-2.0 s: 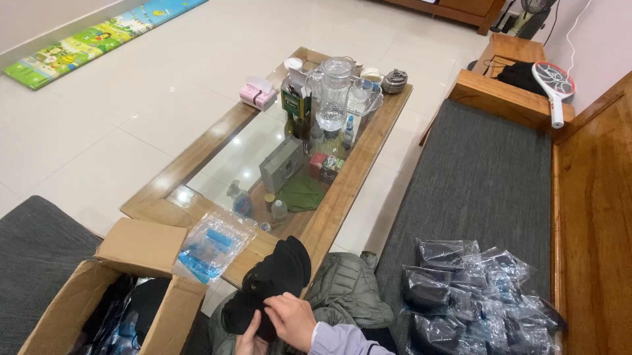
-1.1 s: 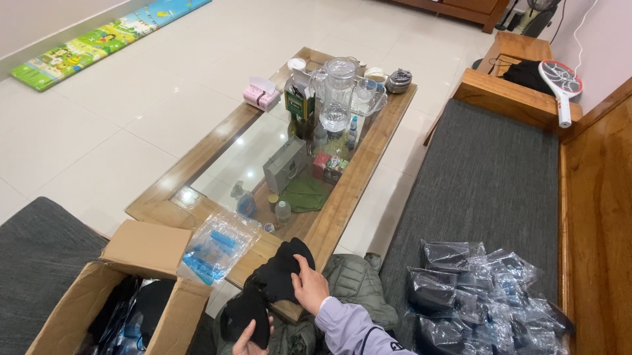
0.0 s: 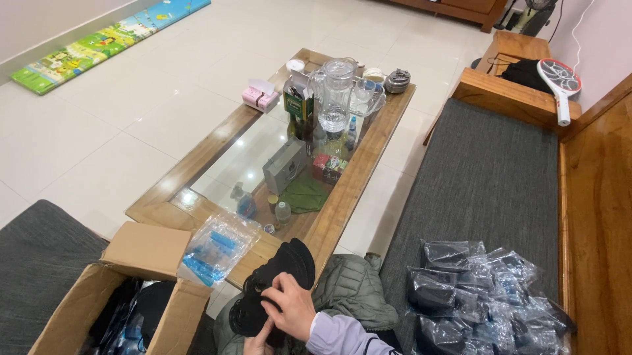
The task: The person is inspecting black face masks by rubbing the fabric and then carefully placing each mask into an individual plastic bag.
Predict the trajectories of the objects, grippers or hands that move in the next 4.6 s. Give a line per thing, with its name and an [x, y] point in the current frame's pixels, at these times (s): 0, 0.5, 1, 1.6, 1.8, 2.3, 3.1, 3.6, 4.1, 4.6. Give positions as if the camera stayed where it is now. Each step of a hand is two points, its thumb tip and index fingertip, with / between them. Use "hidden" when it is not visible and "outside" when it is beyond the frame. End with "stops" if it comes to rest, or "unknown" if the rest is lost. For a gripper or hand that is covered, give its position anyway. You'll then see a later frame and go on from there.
bunch of black face masks: [251, 315] [249, 315] [241, 316] [245, 316] [245, 317] [246, 313] [243, 315] [239, 319] [243, 316] [244, 316]
black face mask: hidden [253, 308] [275, 275] [277, 272] [277, 273] hidden hidden hidden hidden hidden
black face mask: hidden hidden hidden hidden hidden hidden [246, 310] [273, 277] [277, 274] hidden
left hand: [272, 320]/[267, 303] [265, 322]/[259, 304] [247, 320]/[259, 304] [255, 320]/[265, 308] [257, 322]/[267, 311] [266, 322]/[270, 315] [261, 318]/[261, 309] [249, 321]/[258, 305] [257, 320]/[268, 310] [261, 325]/[268, 316]
right hand: [266, 304]/[265, 298] [274, 300]/[273, 292] [291, 271]/[294, 265] [293, 273]/[297, 252] [294, 273]/[296, 253] [272, 312]/[270, 293] [271, 309]/[269, 301] [293, 275]/[295, 271] [295, 276]/[299, 254] [263, 313]/[268, 298]

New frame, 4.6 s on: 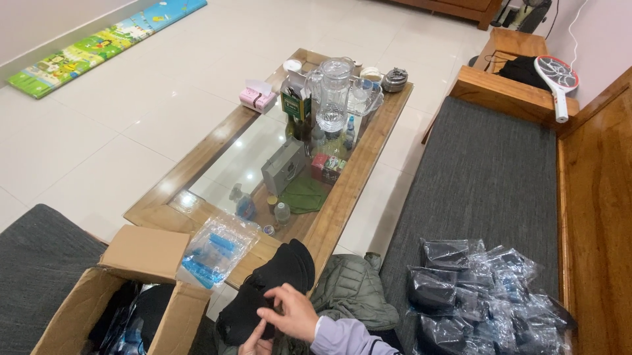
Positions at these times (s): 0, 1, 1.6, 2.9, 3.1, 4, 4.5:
bunch of black face masks: [244, 316] [244, 315] [240, 314] [251, 313] [256, 309] [245, 314] [247, 312]
black face mask: hidden [247, 310] [274, 273] hidden hidden hidden hidden
black face mask: hidden hidden hidden hidden hidden [248, 307] [259, 284]
left hand: [261, 324]/[268, 315] [263, 312]/[268, 328] [251, 314]/[264, 300] [277, 334]/[279, 313] [273, 321]/[270, 305] [266, 312]/[274, 310] [261, 313]/[272, 302]
right hand: [262, 312]/[268, 297] [274, 311]/[271, 306] [297, 273]/[297, 266] [273, 302]/[273, 289] [280, 296]/[278, 286] [275, 311]/[269, 303] [284, 278]/[281, 270]

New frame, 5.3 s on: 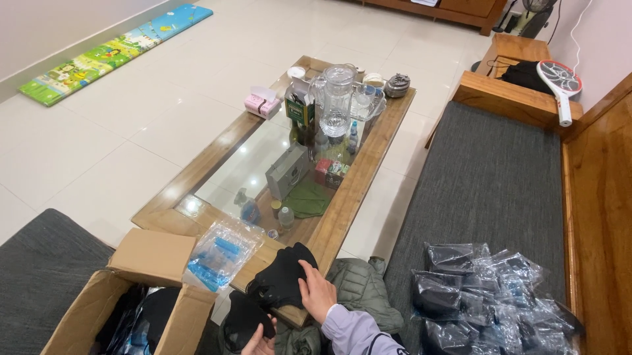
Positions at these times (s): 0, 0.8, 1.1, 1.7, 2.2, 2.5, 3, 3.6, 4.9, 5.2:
black face mask: hidden hidden hidden hidden hidden [252, 309] [273, 278] [277, 279] hidden hidden
left hand: [259, 323]/[272, 310] [259, 318]/[276, 312] [267, 324]/[266, 307] [275, 326]/[280, 319] [278, 331]/[279, 319] [274, 331]/[272, 317] [254, 320]/[269, 311] [258, 321]/[274, 314] [282, 342]/[279, 320] [272, 323]/[281, 332]
right hand: [302, 281]/[301, 260] [299, 280]/[296, 266] [274, 296]/[271, 284] [271, 306]/[264, 286] [268, 311]/[267, 307] [272, 314]/[269, 308] [291, 278]/[292, 275] [295, 283]/[298, 273] [277, 311]/[278, 305] [276, 312]/[270, 287]

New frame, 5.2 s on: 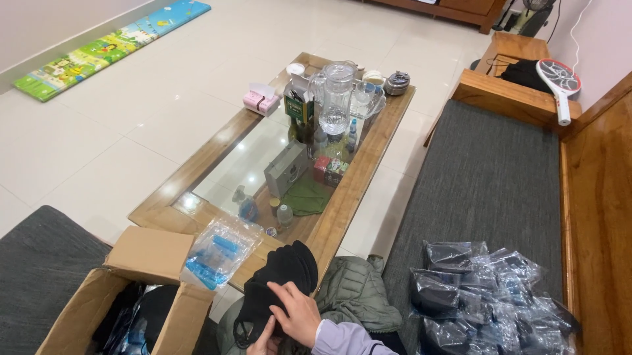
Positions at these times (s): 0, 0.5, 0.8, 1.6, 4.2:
left hand: [270, 320]/[280, 329] [270, 319]/[270, 310] [270, 317]/[271, 310] [266, 321]/[272, 311] [269, 317]/[275, 327]
right hand: [275, 309]/[269, 285] [277, 310]/[270, 288] [276, 311]/[269, 300] [278, 293]/[276, 287] [276, 305]/[275, 297]

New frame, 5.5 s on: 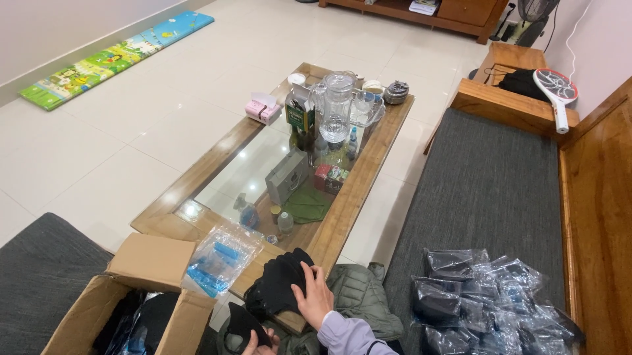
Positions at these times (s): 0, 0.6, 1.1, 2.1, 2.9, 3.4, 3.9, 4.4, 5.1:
black face mask: hidden [253, 317] [256, 306] [278, 283] hidden hidden hidden hidden hidden
left hand: [251, 325]/[266, 325] [258, 323]/[268, 316] [266, 327]/[273, 323] [266, 325]/[269, 312] [267, 323]/[270, 310] [260, 314]/[246, 300] [272, 299]/[267, 267] [271, 295]/[260, 262] [269, 301]/[263, 267]
right hand: [295, 286]/[304, 263] [270, 309]/[272, 306] [269, 312]/[270, 306] [294, 287]/[305, 260] [293, 287]/[309, 269] [290, 296]/[297, 265] [288, 299]/[283, 280] [290, 295]/[285, 274] [296, 297]/[287, 277]

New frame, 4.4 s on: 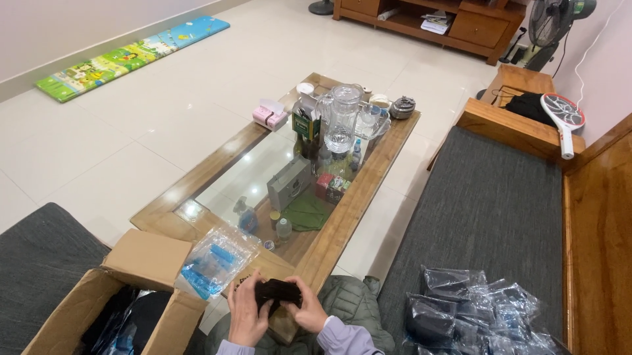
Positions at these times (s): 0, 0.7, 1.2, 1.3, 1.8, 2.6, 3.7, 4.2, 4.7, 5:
stack of black face masks: [276, 292] [281, 297] [284, 293] [286, 295] [283, 293] [274, 292] [271, 304] [281, 290] [274, 288] [279, 284]
left hand: [268, 304]/[259, 270] [265, 310]/[262, 276] [268, 308]/[272, 279] [269, 313]/[275, 278] [272, 307]/[273, 280] [272, 299]/[239, 280] [256, 296]/[268, 291] [238, 307]/[230, 295] [244, 275]/[226, 257] [238, 269]/[231, 257]
right hand: [287, 305]/[283, 284] [293, 309]/[285, 288] [291, 307]/[288, 283] [292, 307]/[289, 280] [291, 303]/[287, 281] [287, 302]/[285, 282] [278, 311]/[280, 292] [290, 293]/[288, 288] stops

